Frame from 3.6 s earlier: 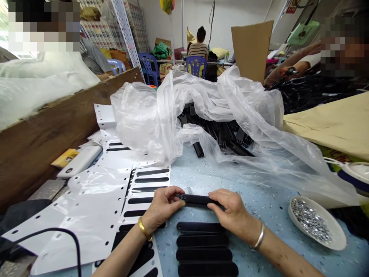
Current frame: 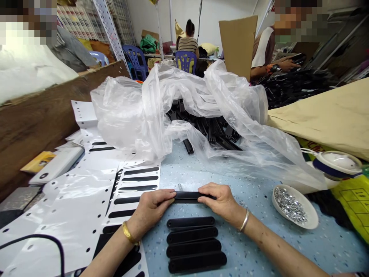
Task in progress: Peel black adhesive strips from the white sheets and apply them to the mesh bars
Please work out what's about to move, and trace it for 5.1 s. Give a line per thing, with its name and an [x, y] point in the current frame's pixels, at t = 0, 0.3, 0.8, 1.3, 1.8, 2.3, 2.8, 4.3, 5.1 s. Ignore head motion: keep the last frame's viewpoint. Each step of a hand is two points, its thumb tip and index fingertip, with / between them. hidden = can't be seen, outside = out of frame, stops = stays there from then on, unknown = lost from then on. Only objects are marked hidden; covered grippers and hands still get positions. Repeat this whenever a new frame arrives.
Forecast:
thin black pin tool: hidden hidden hidden hidden [238, 196] [239, 201] [213, 201] [218, 194] hidden
left hand: [173, 199]/[178, 195] [173, 199]/[178, 195] [172, 199]/[177, 194] [172, 199]/[176, 187] [200, 200]/[199, 195] [202, 204]/[204, 202] [202, 204]/[206, 202] [203, 204]/[208, 202] [183, 203]/[187, 203]
right hand: [199, 197]/[196, 194] [200, 197]/[196, 193] [201, 198]/[196, 193] [219, 185]/[214, 186] [239, 199]/[235, 200] [242, 202]/[240, 210] [218, 201]/[214, 206] [222, 194]/[215, 194] [210, 198]/[210, 203]

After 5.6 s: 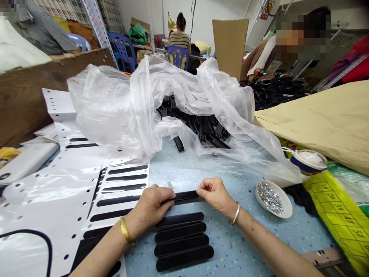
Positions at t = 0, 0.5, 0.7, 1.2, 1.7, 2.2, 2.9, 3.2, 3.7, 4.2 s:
black bar with smooth strip: [182, 197] [182, 196] [182, 197] [182, 197] [181, 199] [182, 203] [180, 217] [182, 220] [175, 225] [188, 213]
bunch of smooth black bars: [182, 241] [182, 241] [182, 241] [182, 241] [182, 241] [182, 241] [183, 253] [184, 249] [180, 262] [179, 247]
left hand: [171, 201]/[176, 201] [170, 202]/[176, 201] [171, 202]/[177, 200] [171, 202]/[177, 199] [171, 202]/[178, 200] [179, 205]/[180, 201] [173, 229]/[183, 207] [173, 230]/[184, 211] outside [178, 253]/[166, 250]
right hand: [198, 190]/[200, 195] [198, 189]/[200, 195] [198, 190]/[201, 196] [198, 190]/[201, 195] [196, 189]/[196, 192] [196, 190]/[198, 200] [185, 211]/[182, 212] [190, 209]/[184, 208] [173, 239]/[184, 225] [184, 223]/[185, 213]

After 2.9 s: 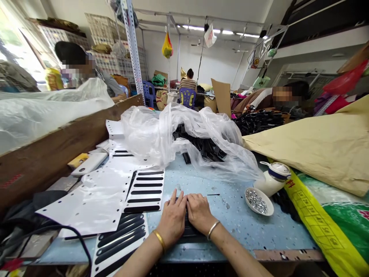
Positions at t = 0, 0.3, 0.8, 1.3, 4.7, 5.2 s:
black bar with smooth strip: [187, 204] [188, 207] [183, 210] [192, 199] hidden hidden
bunch of smooth black bars: [188, 228] [189, 227] [186, 236] [186, 220] hidden hidden
left hand: [182, 209]/[189, 197] [182, 210]/[189, 199] [181, 244]/[184, 253] [185, 217]/[177, 220] [171, 183]/[174, 182] [183, 166]/[190, 163]
right hand: [190, 200]/[188, 202] [194, 200]/[189, 201] [182, 218]/[189, 212] [189, 207]/[190, 202] [194, 178]/[191, 185] [204, 144]/[206, 142]

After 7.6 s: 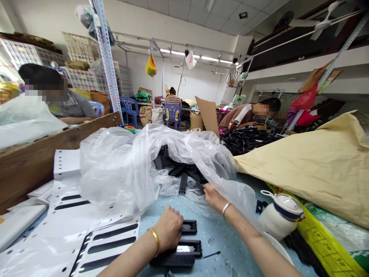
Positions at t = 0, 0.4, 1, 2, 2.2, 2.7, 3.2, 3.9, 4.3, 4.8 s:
black mesh bar: [198, 178] [194, 194] [186, 225] [171, 244] [169, 243] [176, 248] stops
black mesh bar: [184, 227] [175, 244] [178, 255] [166, 263] [169, 260] [174, 260] stops
black mesh bar: [184, 248] [184, 248] [184, 248] [184, 248] [184, 248] [179, 275] outside outside outside [173, 274]
black mesh bar: [173, 261] [173, 261] [173, 261] [173, 261] [173, 261] [173, 261] [173, 261] [173, 261] [173, 261] outside
left hand: [179, 234]/[180, 228] [176, 249]/[176, 247] [179, 251]/[173, 258] [150, 251]/[157, 250] [150, 250]/[155, 255] [152, 269]/[165, 247] [155, 267]/[165, 238] outside outside outside

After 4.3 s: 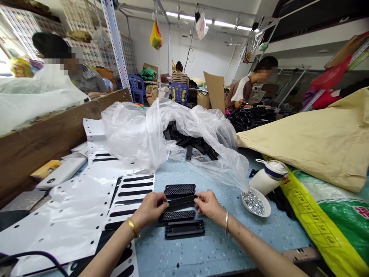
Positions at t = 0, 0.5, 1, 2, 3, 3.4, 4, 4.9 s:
thin black pin tool: [209, 197] [209, 197] [209, 197] [209, 197] [209, 197] [209, 197] [223, 204] [231, 212]
black mesh bar: [180, 187] [180, 187] [180, 187] [180, 187] [180, 186] [185, 202] stops
black mesh bar: [180, 192] [180, 192] [180, 192] [180, 192] [181, 191] [184, 208] stops
black mesh bar: [181, 202] [180, 200] [180, 200] [180, 200] [181, 198] [185, 214] stops
black mesh bar: [178, 215] [177, 216] [180, 218] [181, 207] [183, 205] [186, 222] stops
black mesh bar: [184, 229] [184, 229] [184, 229] [185, 235] [183, 215] [186, 230] stops
left hand: [168, 202]/[167, 206] [156, 222]/[163, 211] [163, 214]/[167, 213] [161, 240]/[170, 229] [170, 188]/[169, 180] [172, 203]/[176, 198] [174, 205]/[175, 198] [171, 204]/[173, 197]
right hand: [194, 200]/[192, 201] [199, 219]/[195, 211] [195, 205]/[201, 219] [204, 240]/[203, 229] [193, 181]/[191, 185] [197, 199]/[193, 204] [226, 208]/[225, 210] unknown

